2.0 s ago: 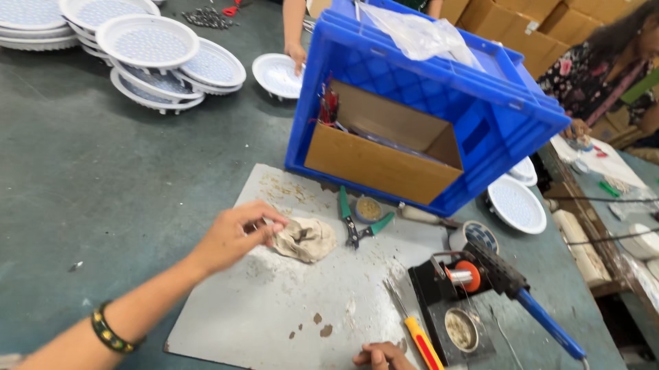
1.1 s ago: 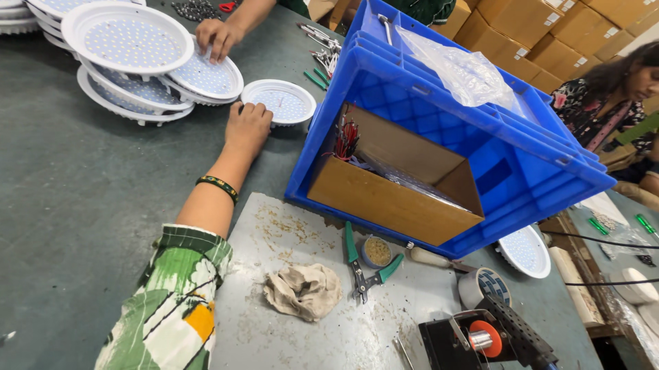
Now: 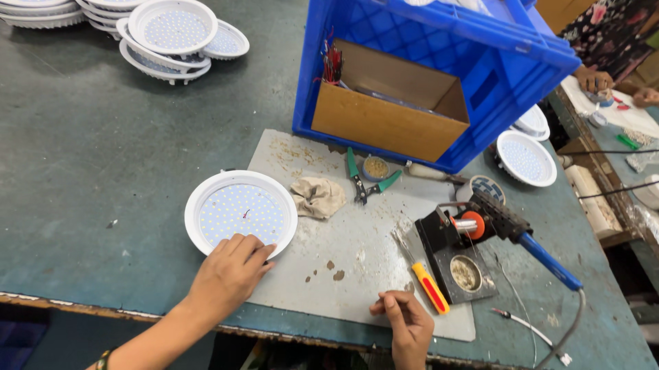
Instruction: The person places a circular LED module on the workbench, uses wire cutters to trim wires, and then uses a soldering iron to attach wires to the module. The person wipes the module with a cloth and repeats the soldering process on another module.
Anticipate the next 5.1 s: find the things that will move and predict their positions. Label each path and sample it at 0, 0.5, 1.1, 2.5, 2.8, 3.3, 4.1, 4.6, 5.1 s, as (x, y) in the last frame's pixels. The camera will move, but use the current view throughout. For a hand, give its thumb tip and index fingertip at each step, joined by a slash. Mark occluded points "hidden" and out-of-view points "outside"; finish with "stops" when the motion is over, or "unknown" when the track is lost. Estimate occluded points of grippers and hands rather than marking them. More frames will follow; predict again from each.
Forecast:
round white LED module: (241, 216) (252, 221) (328, 263) (343, 272) (343, 273) (343, 273) (343, 279) (340, 280) (335, 282)
green-handled wire cutters: (364, 185) (364, 185) (364, 185) (364, 185) (364, 185) (364, 185) (366, 184) (361, 178) (347, 185)
left hand: (267, 268)/(270, 247) (242, 228)/(240, 210) (315, 256)/(318, 250) (340, 278)/(344, 262) (342, 272)/(344, 259) (344, 268)/(345, 254) (347, 277)/(346, 269) (349, 282)/(348, 271) (336, 237)/(312, 191)
right hand: (390, 298)/(383, 296) (382, 297)/(376, 294) (385, 306)/(377, 304) (358, 303)/(365, 288) (350, 302)/(358, 275) (346, 299)/(357, 269) (377, 197)/(369, 178) (372, 197)/(361, 182) (373, 195)/(366, 179)

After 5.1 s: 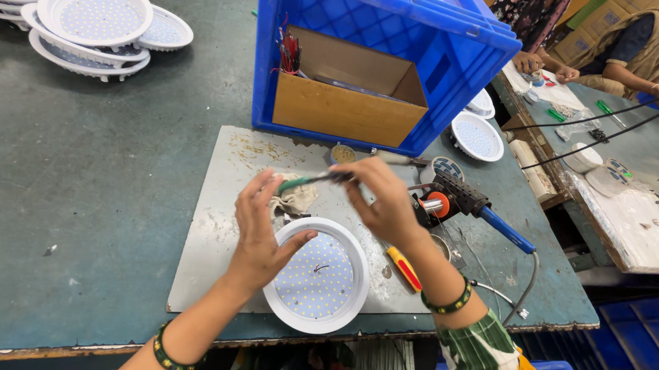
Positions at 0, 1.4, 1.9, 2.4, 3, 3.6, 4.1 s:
green-handled wire cutters: (317, 180) (305, 199) (423, 215) (453, 245) (443, 254) (426, 265) (427, 277)
left hand: (310, 235)/(281, 190) (275, 215)/(265, 182) (358, 345)/(363, 337) outside outside (369, 300)/(374, 308) (320, 270)/(315, 257)
right hand: (344, 188)/(336, 172) (313, 216)/(296, 204) (440, 231)/(410, 207) (465, 268)/(446, 232) (454, 284)/(438, 240) (429, 293)/(413, 256) (404, 293)/(412, 255)

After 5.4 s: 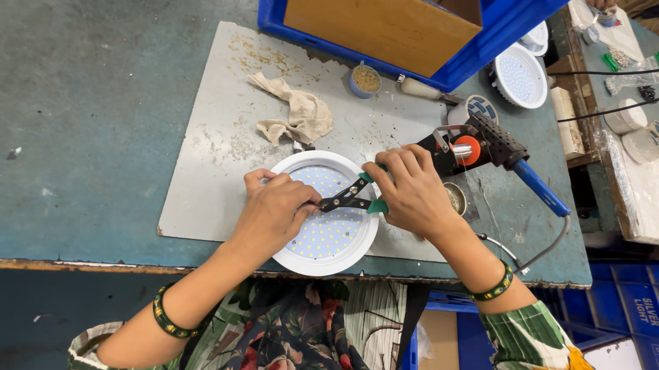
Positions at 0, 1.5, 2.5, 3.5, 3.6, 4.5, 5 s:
round white LED module: (319, 213) (318, 214) (315, 218) (328, 219) (334, 219) (337, 222) (344, 221)
green-handled wire cutters: (358, 196) (358, 196) (359, 206) (344, 125) (332, 117) (320, 113) (320, 113)
left hand: (315, 209)/(315, 204) (313, 210)/(313, 205) (315, 211)/(309, 211) (321, 219)/(316, 211) (320, 214)/(317, 209) (317, 216)/(317, 211) (336, 225)/(335, 215)
right hand: (382, 193)/(367, 165) (375, 185)/(367, 173) (381, 219)/(377, 174) (334, 157)/(351, 110) (325, 149)/(346, 100) (347, 218)/(350, 210) (404, 206)/(399, 199)

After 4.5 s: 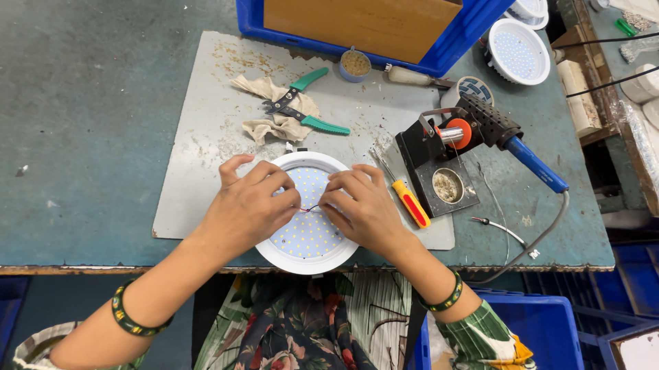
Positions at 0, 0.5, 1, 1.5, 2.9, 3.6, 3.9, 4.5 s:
blue-handled soldering iron: (518, 149) (518, 149) (518, 149) (521, 146) (392, 247) (379, 241) stops
left hand: (294, 208)/(292, 204) (312, 217)/(309, 206) (311, 215)/(310, 207) (306, 212)/(305, 206) (300, 212)/(294, 208) stops
right hand: (325, 210)/(326, 201) (381, 194)/(377, 188) (525, 186)/(525, 188) (528, 150)/(538, 148) (415, 275)/(431, 256) (404, 273)/(416, 248) stops

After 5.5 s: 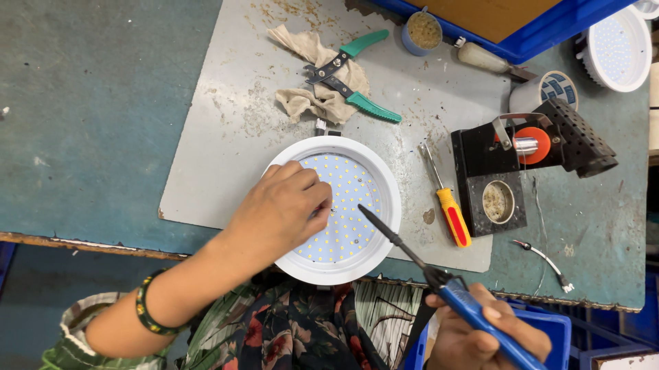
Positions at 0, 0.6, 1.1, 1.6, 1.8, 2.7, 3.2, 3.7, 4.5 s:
round white LED module: (331, 210) (326, 208) (339, 212) (325, 197) stops
blue-handled soldering iron: (453, 294) (538, 311) (534, 293) (533, 290) (530, 288) (504, 275) (469, 260) (461, 245) (436, 241)
left hand: (327, 213)/(323, 203) (325, 289)/(331, 277) (271, 186)/(293, 178) (316, 207)/(331, 197) (321, 215)/(321, 209) (316, 198)/(315, 196) (315, 201)/(314, 192) (306, 209)/(316, 198) (308, 204)/(317, 197)
right hand: (489, 340)/(503, 314) (594, 366)/(576, 331) (586, 340)/(560, 303) (585, 337)/(558, 302) (579, 331)/(554, 298) (558, 318)/(536, 290) (520, 295)/(520, 273) (507, 274)/(506, 255) (469, 263)/(468, 241)

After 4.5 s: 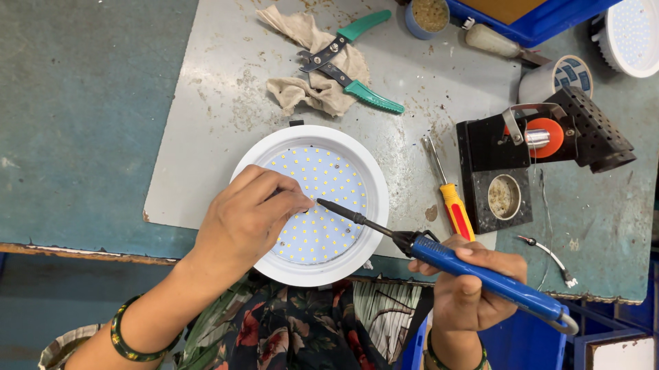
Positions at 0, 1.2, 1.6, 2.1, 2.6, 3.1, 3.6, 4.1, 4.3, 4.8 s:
blue-handled soldering iron: (435, 254) (424, 253) (419, 261) (452, 261) (430, 245) (422, 255) (444, 269) (423, 260) (423, 261) (429, 267)
right hand: (470, 282)/(470, 254) (448, 285)/(460, 251) (440, 297)/(453, 262) (496, 289)/(496, 264) (468, 272)/(467, 248) (457, 283)/(459, 257) (486, 302)/(489, 274) (452, 292)/(459, 262) (451, 294)/(459, 263) (459, 303)/(469, 271)

